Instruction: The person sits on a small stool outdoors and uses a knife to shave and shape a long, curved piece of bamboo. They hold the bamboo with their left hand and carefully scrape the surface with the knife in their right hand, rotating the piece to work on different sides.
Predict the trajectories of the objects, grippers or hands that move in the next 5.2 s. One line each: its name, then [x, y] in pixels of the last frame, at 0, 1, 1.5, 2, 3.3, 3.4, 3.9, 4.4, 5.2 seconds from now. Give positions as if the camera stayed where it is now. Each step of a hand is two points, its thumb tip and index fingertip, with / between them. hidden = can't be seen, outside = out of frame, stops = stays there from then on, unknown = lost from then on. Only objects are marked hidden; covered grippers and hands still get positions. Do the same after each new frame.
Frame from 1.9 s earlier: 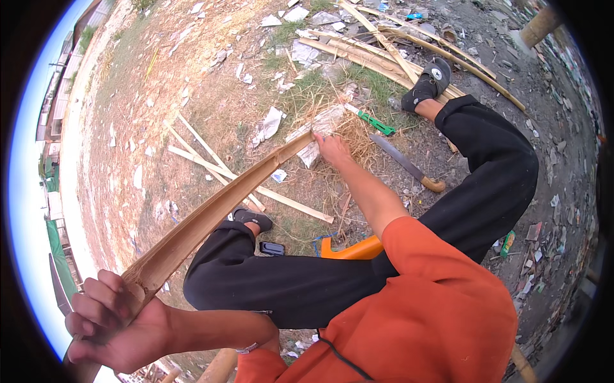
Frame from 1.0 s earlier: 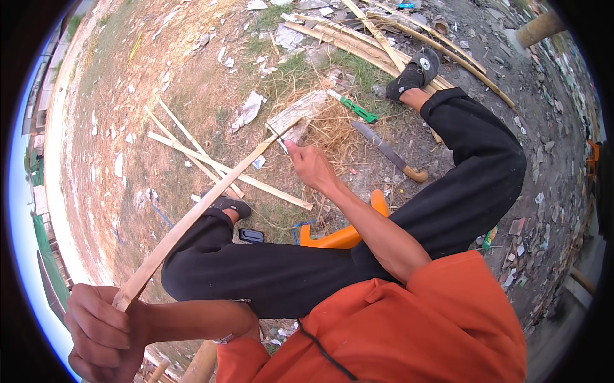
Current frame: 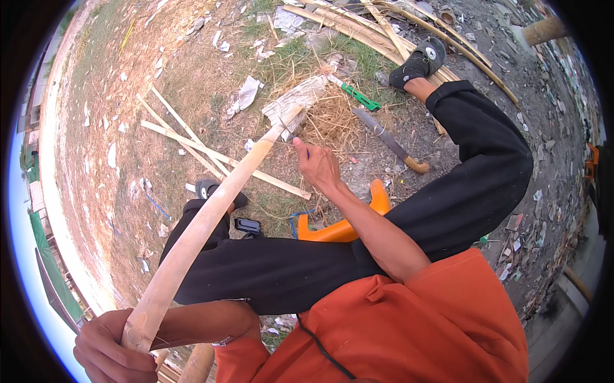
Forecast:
long curved bamboo strip: [208, 216] [202, 210] [198, 196] hidden [153, 161] [154, 172] [157, 181] [176, 178] [172, 186]
small blue-handled knife: [294, 139] [289, 139] [315, 142] [287, 125] [271, 126] [273, 131] [286, 125] [307, 120] [286, 124]
right hand: [296, 142]/[306, 162] [289, 145]/[298, 164] [312, 139]/[320, 160] [291, 124]/[298, 139] [278, 127]/[286, 128] [280, 129]/[288, 131] [293, 128]/[299, 130] [305, 127]/[312, 126] [291, 131]/[297, 132]

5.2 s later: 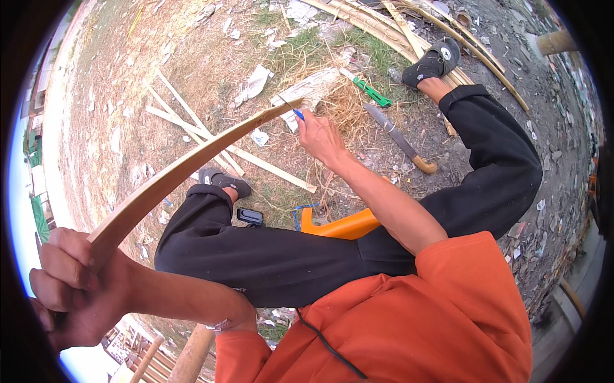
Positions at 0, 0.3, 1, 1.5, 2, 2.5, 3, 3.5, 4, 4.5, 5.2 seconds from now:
long curved bamboo strip: [175, 174] [179, 178] [178, 179] [184, 178] [183, 181] [156, 178] [133, 188] [125, 203] [137, 189] [141, 186] [145, 179]
small blue-handled knife: [297, 113] [316, 120] [297, 114] [307, 112] [317, 113] [386, 167] stops
machete with wooden handle: [400, 140] [400, 140] [400, 140] [400, 140] [400, 140] [395, 134] [390, 124] [319, 88] [300, 80] [306, 103] [325, 98]
right hand: [300, 121]/[306, 122] [313, 127]/[319, 127] [301, 122]/[309, 123] [308, 118]/[315, 118] [320, 117]/[327, 117] [413, 154]/[418, 149] [400, 141]/[404, 141] [347, 127]/[350, 126] [331, 122]/[337, 124] [337, 128]/[341, 127] [343, 127]/[347, 129]

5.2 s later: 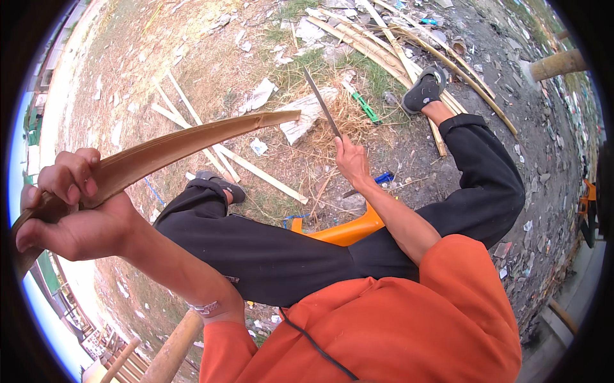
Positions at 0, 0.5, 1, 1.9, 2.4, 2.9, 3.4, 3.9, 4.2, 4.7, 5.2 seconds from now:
long curved bamboo strip: [168, 147] [167, 142] [157, 147] [150, 149] [148, 148] [147, 150] [141, 152] [149, 152] [150, 145] [150, 148] [148, 154]
machete with wooden handle: [326, 112] [314, 119] [312, 111] [325, 145] [323, 142] [317, 138] [321, 149] [313, 80] [316, 136] [319, 136] [313, 105]
right hand: [339, 141]/[343, 144] [328, 149]/[332, 150] [325, 152]/[330, 154] [332, 161]/[335, 160] [332, 164]/[337, 165] [332, 154]/[335, 159] [328, 155]/[333, 156] [325, 126]/[327, 122] [332, 165]/[334, 166] [334, 155]/[338, 153] [331, 150]/[332, 142]

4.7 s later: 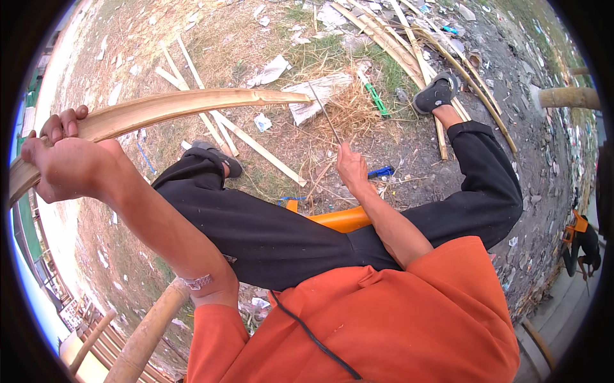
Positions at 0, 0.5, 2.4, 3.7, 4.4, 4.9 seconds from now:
long curved bamboo strip: [158, 107] [153, 115] [160, 110] [176, 113] [183, 112] [181, 117]
small blue-handled knife: [378, 173] [378, 173] [378, 173] [378, 173] [378, 173] [351, 118]
machete with wooden handle: [329, 121] [329, 89] [323, 121] [334, 119] [370, 104] [373, 102]
right hand: [340, 142]/[342, 140] [338, 136]/[339, 129] [333, 140]/[333, 124] [340, 141]/[341, 131] [365, 148]/[366, 140] [353, 133]/[356, 123]

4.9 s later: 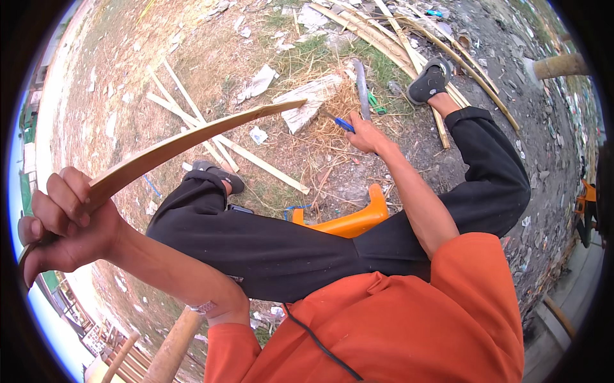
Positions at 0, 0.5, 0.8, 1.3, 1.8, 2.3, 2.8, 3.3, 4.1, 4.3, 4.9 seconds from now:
long curved bamboo strip: [166, 149] [174, 153] [178, 152] [181, 149] [179, 147] [175, 148] [183, 147] [188, 160] [187, 156] [183, 146] [127, 170]
small blue-handled knife: [342, 124] [301, 105] [304, 105] [310, 105] [301, 104] [294, 102] [325, 105] [297, 99] [310, 113] [297, 98] [284, 114]
right hand: [350, 135]/[352, 124] [305, 129]/[309, 127] [303, 132]/[307, 129] [304, 128]/[309, 126] [296, 130]/[301, 128] [300, 123]/[305, 123] [324, 113]/[329, 113] [301, 134]/[307, 133] [306, 140]/[312, 144] [296, 134]/[303, 137] [291, 119]/[296, 119]

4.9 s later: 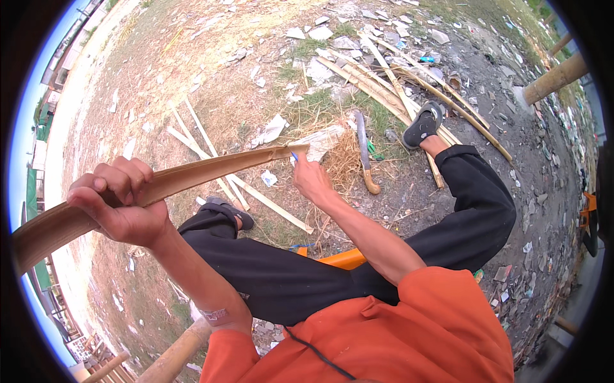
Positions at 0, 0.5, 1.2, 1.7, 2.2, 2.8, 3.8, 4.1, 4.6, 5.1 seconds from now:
long curved bamboo strip: [182, 178] [107, 234] [194, 210] [191, 208] [209, 191] [164, 215] [135, 238] [133, 247] [170, 212] [193, 207]
small blue-handled knife: [295, 156] [313, 155] [314, 154] [323, 159] [315, 156] [315, 152] [313, 148] [323, 153] [328, 155] [306, 147]
left hand: [70, 204]/[100, 185] [111, 226]/[143, 199] [97, 267]/[125, 245] [110, 285]/[129, 238] [120, 264]/[149, 217] [117, 246]/[149, 211] [122, 240]/[153, 204] [125, 248]/[158, 213] [113, 254]/[142, 216] [124, 276]/[153, 233]
right hand: [299, 164]/[303, 164] [312, 167]/[317, 165] [320, 163]/[322, 161] [327, 163]/[332, 161] [315, 162]/[319, 162] [315, 158]/[320, 159] [321, 153]/[321, 152] [322, 146]/[326, 147] [327, 158]/[333, 159] [307, 156]/[313, 156]

